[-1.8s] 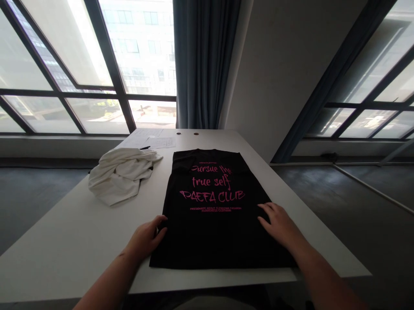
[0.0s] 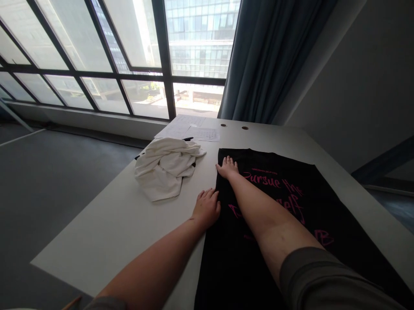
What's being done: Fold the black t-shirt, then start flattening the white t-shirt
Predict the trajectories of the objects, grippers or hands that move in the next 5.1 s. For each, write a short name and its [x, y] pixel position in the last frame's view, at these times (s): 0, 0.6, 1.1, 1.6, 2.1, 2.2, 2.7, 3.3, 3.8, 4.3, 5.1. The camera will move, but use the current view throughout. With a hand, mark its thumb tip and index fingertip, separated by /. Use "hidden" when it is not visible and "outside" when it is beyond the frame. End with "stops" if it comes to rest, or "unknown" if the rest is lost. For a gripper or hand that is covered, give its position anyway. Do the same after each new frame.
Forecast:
black t-shirt with pink print: [275, 226] [275, 216] [273, 214] [280, 220] [290, 230] [290, 231] [288, 235] [293, 244] [293, 244] [293, 244] [296, 251]
left hand: [218, 202]/[219, 191] [223, 203]/[222, 189] [226, 212]/[222, 193] [228, 265]/[231, 237] outside/[296, 280] outside/[307, 276] outside/[298, 272] [264, 250]/[261, 226] [261, 251]/[262, 231] [255, 243]/[260, 232] [257, 242]/[261, 233]
right hand: [217, 163]/[226, 157] [217, 157]/[224, 152] [218, 156]/[216, 152] [230, 145]/[230, 146] [256, 150]/[255, 142] [258, 154]/[258, 144] [261, 165]/[263, 160] [277, 216]/[268, 203] [284, 220]/[274, 207] [399, 263]/[387, 257] outside/[394, 275]

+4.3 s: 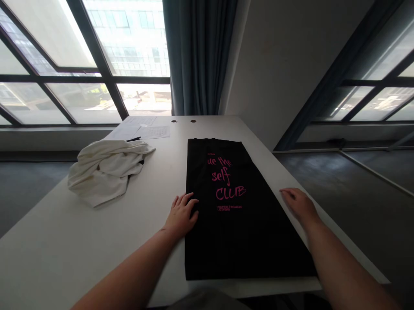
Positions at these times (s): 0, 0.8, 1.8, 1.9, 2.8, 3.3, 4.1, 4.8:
black t-shirt with pink print: [232, 207] [230, 209] [220, 205] [220, 205] [216, 204] stops
left hand: [194, 211]/[199, 202] [195, 210]/[199, 202] [195, 210]/[198, 202] [195, 210]/[199, 203] [192, 224]/[191, 208] [182, 253]/[192, 245] [177, 270]/[182, 273] [226, 247]/[230, 239]
right hand: [280, 192]/[278, 192] [283, 215]/[276, 200] [239, 229]/[232, 225] [234, 233]/[228, 231] [233, 277]/[218, 244] [242, 270]/[239, 260] [267, 275]/[257, 273] [248, 238]/[248, 240]

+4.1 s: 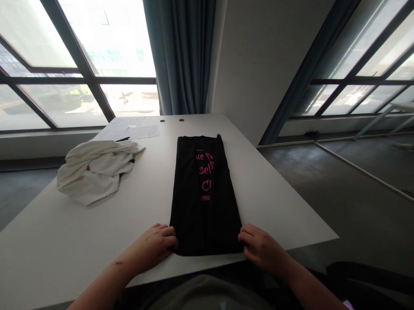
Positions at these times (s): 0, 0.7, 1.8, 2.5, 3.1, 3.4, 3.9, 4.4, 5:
left hand: [171, 251]/[175, 252] [213, 226]/[216, 219] [213, 221]/[216, 218] [212, 230]/[208, 224] [208, 257]/[205, 243] [205, 254]/[207, 246] [179, 240]/[197, 228] [162, 245]/[185, 232] [169, 210]/[173, 209]
right hand: [248, 245]/[240, 244] [232, 217]/[232, 220] [210, 145]/[211, 143] [197, 155]/[197, 151] [221, 220]/[212, 211] [225, 252]/[216, 239] [244, 240]/[226, 230] [243, 244]/[221, 231] [228, 208]/[228, 209]

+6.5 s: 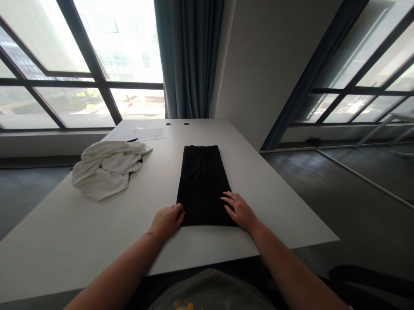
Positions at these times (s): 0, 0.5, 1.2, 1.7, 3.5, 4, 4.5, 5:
black t-shirt with pink print: [205, 187] [205, 187] [204, 199] [204, 200] [206, 207] [205, 209] stops
left hand: [182, 213]/[181, 214] [178, 218]/[178, 215] [175, 220]/[174, 222] [181, 180]/[179, 180] [181, 177]/[182, 174] [178, 167]/[184, 164] [180, 172]/[183, 168] [177, 171]/[182, 171]
right hand: [226, 205]/[221, 199] [237, 221]/[231, 213] [237, 220]/[232, 218] [223, 180]/[223, 180] [229, 177]/[224, 177] [225, 168]/[220, 167] [223, 170]/[218, 167] [225, 169]/[222, 170]

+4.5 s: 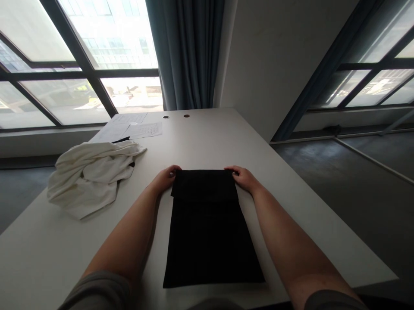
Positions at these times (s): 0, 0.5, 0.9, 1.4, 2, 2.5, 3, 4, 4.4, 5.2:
left hand: [177, 177]/[181, 172] [175, 176]/[181, 176] [178, 173]/[181, 175] [199, 183]/[198, 172] [188, 185]/[180, 172] [172, 191]/[176, 188] [174, 192]/[174, 191] [182, 270]/[184, 246] [169, 274]/[187, 257] [164, 254]/[180, 240]
right hand: [229, 174]/[224, 169] [232, 172]/[229, 173] [234, 169]/[229, 167] [208, 185]/[208, 171] [217, 184]/[221, 169] [234, 187]/[232, 184] [233, 191]/[235, 191] [233, 264]/[227, 240] [263, 260]/[241, 252] [252, 255]/[243, 246]

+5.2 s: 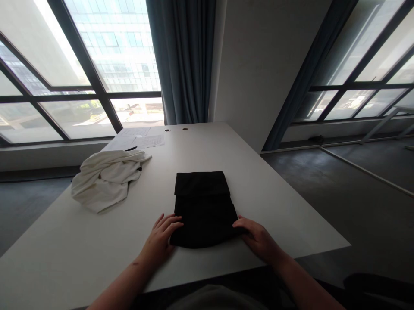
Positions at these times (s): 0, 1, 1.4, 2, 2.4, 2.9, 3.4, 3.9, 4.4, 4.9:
black t-shirt with pink print: [204, 209] [204, 206] [204, 200] [204, 200] [203, 201] [201, 202] [204, 206] [207, 206] [208, 205] [208, 197]
left hand: [169, 237]/[182, 225] [169, 211]/[173, 210] [178, 184]/[178, 184] [186, 184]/[183, 178] [195, 191]/[193, 182] [183, 186]/[185, 183] [187, 186]/[184, 187] [195, 192]/[195, 187] [188, 186]/[185, 189] [168, 193]/[166, 193]
right hand: [240, 233]/[233, 228] [241, 204]/[240, 210] [224, 180]/[226, 186] [224, 185]/[221, 176] [204, 195]/[208, 184] [212, 192]/[222, 182] [219, 193]/[216, 184] [225, 194]/[221, 183] [225, 197]/[226, 189] [221, 183]/[219, 177]

